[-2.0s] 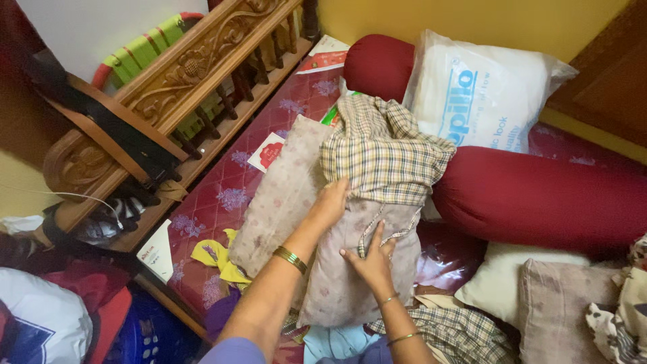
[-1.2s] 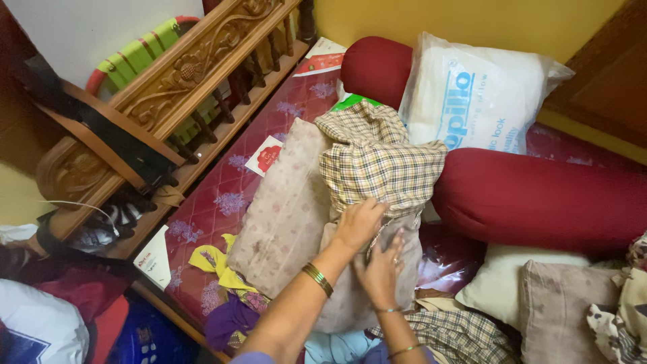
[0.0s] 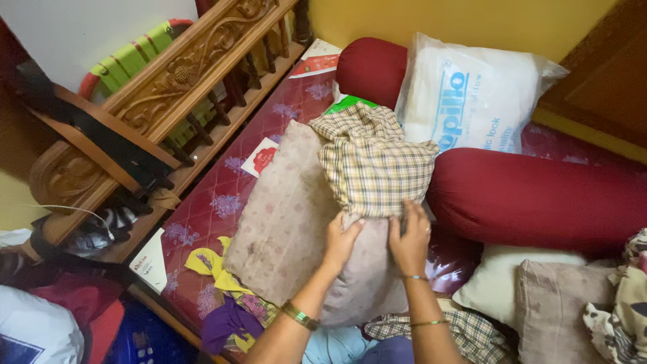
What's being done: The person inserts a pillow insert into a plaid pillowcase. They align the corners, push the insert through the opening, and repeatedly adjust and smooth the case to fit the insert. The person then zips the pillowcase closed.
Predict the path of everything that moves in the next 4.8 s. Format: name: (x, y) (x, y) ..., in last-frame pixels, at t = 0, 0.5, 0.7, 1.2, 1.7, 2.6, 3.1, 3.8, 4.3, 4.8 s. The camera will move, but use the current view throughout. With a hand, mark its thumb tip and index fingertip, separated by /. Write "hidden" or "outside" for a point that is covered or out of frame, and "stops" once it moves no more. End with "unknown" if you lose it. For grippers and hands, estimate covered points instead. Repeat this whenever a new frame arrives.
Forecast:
plaid pillowcase: (376, 167) (345, 139) (339, 155) (336, 157) (340, 152) (337, 155) (351, 159) (335, 156) (334, 152) (338, 151)
beige floral pillow insert: (369, 251) (325, 233) (325, 241) (323, 244) (312, 232) (315, 241) (348, 253) (326, 243) (313, 238) (316, 236)
left hand: (360, 223)/(357, 212) (275, 167)/(266, 159) (280, 188)/(263, 169) (281, 197)/(284, 178) (361, 253)/(358, 221) (297, 200)/(274, 187) (325, 212)/(314, 199) (266, 189)/(263, 193) (365, 252)/(366, 220) (368, 250)/(367, 218)
right hand: (393, 219)/(406, 200) (387, 206)/(383, 198) (358, 220)/(356, 215) (380, 215)/(390, 192) (391, 220)/(391, 221) (311, 223)/(319, 195) (309, 189)/(312, 189) (346, 224)/(359, 196) (384, 205)/(387, 185) (400, 194)/(402, 192)

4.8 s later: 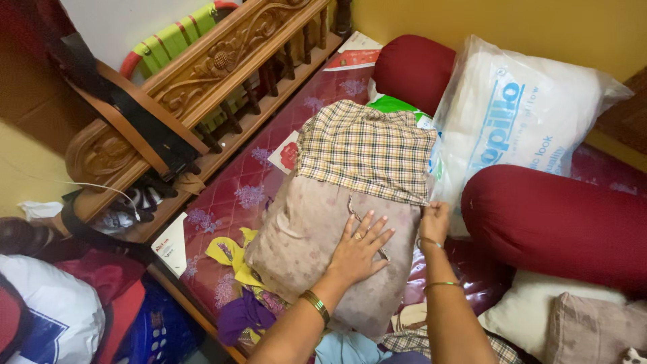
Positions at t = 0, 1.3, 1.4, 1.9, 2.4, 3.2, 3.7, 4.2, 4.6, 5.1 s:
plaid pillowcase: (366, 152) (378, 164) (379, 162) (374, 168) (373, 171) (365, 167) (367, 177) (406, 113) (430, 143) (429, 142)
beige floral pillow insert: (336, 241) (341, 252) (341, 251) (353, 252) (359, 259) (351, 254) (360, 258) (340, 217) (388, 226) (383, 223)
left hand: (389, 262)/(392, 228) (346, 188)/(351, 181) (334, 179)/(340, 173) (314, 194)/(318, 185) (335, 214)/(326, 205) (315, 195)/(283, 171) (350, 213)/(342, 188) (433, 206)/(412, 181) (387, 267)/(390, 219) (393, 261)/(378, 202)
right hand: (428, 205)/(430, 203) (408, 248)/(410, 248) (405, 247)/(408, 248) (316, 270)/(335, 229) (316, 265)/(341, 229) (323, 267)/(340, 231) (401, 254)/(415, 253) (434, 186)/(409, 180) (431, 232)/(444, 225) (406, 188)/(421, 169)

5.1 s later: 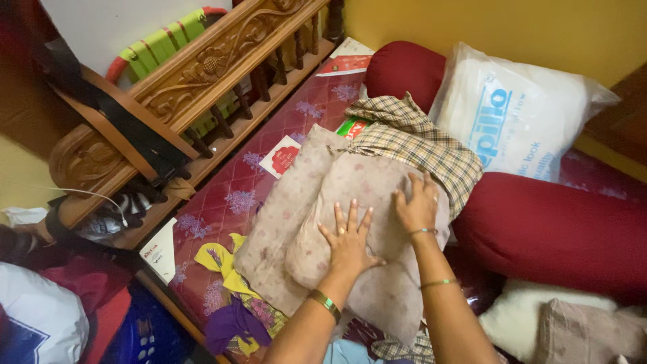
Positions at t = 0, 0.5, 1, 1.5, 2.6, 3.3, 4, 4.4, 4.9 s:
plaid pillowcase: (420, 147) (414, 147) (412, 158) (415, 157) (417, 159) (405, 159) (406, 170) (407, 173) (410, 166)
beige floral pillow insert: (374, 227) (369, 229) (369, 240) (371, 235) (368, 240) (362, 243) (367, 245) (367, 248) (370, 250)
left hand: (384, 266)/(369, 206) (384, 265)/(371, 210) (381, 266)/(369, 213) (382, 265)/(373, 212) (362, 228)/(337, 201) (363, 234)/(339, 203) (359, 231)/(338, 206) (346, 219)/(330, 200) (354, 179)/(358, 173)
right hand: (397, 192)/(412, 173) (373, 157)/(376, 153) (375, 203)/(378, 198) (439, 220)/(443, 213) (364, 184)/(371, 168) (345, 200)/(347, 197) (438, 255)/(438, 253) (436, 262)/(436, 258) (350, 260)/(384, 230)

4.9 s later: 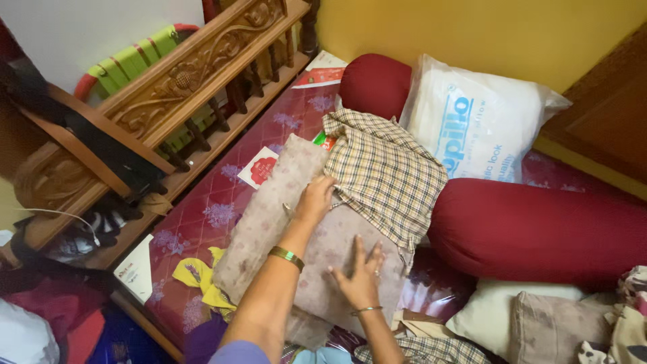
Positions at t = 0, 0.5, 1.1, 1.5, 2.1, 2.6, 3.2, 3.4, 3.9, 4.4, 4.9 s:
plaid pillowcase: (384, 174) (374, 190) (324, 201) (324, 196) (325, 199) (329, 204) (330, 202) (338, 208) stops
beige floral pillow insert: (352, 258) (347, 268) (321, 285) (326, 283) (334, 287) (333, 291) (334, 294) (338, 304) stops
left hand: (331, 189)/(335, 183) (321, 245)/(326, 237) (264, 269)/(264, 258) (337, 272)/(346, 263) (344, 279)/(342, 245) (340, 282)/(340, 244) (342, 274)/(347, 260) (318, 252)/(314, 231) (316, 254)/(310, 241) (320, 271)/(319, 265) (318, 269)/(320, 261)
right hand: (333, 269)/(363, 237) (325, 287)/(355, 249) (323, 284)/(327, 268) (357, 268)/(353, 263) (393, 225)/(403, 220) (398, 235)/(403, 231) (389, 214)/(394, 215) (392, 236)/(397, 235) (397, 236)/(400, 236) (390, 229)/(399, 218) (402, 253)/(404, 250)

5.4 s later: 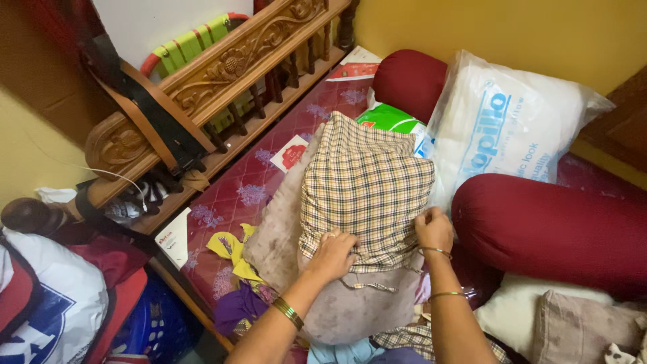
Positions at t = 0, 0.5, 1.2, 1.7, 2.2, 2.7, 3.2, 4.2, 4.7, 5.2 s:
left hand: (353, 256)/(357, 247) (354, 261)/(356, 261) (364, 264)/(365, 260) (372, 258)/(370, 214) (370, 256)/(370, 214) (369, 259)/(368, 217) (368, 257)/(367, 215) (408, 226)/(411, 201) (408, 252)/(410, 248) (406, 219)/(412, 208)
right hand: (418, 214)/(426, 214) (421, 208)/(425, 210) (423, 220)/(426, 205) (425, 203)/(422, 193) (435, 228)/(436, 227) (423, 199)/(428, 205) (422, 194)/(420, 200) (417, 230)/(423, 226) (429, 216)/(426, 218) (427, 229)/(429, 234)

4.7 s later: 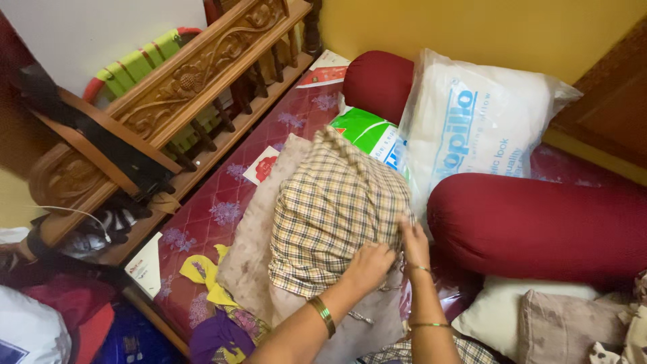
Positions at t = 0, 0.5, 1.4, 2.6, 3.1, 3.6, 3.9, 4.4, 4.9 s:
plaid pillowcase: (339, 210) (338, 214) (366, 211) (324, 185) (322, 191) (326, 192) (329, 197) (327, 189) (325, 186)
beige floral pillow insert: (340, 305) (339, 309) (360, 300) (323, 266) (323, 272) (324, 275) (321, 274) (323, 271) (321, 267)
left hand: (385, 261)/(387, 257) (377, 229)/(383, 218) (368, 249)/(368, 234) (299, 229)/(303, 224) (303, 208)/(296, 184) (304, 194)/(306, 183) (309, 126)/(306, 120) (308, 236)/(304, 191) (272, 228)/(273, 219)
right hand: (405, 220)/(403, 221) (405, 232)/(407, 238) (400, 259)/(385, 251) (315, 290)/(332, 241) (317, 293)/(337, 244) (314, 294)/(333, 247) (313, 295)/(334, 247) stops

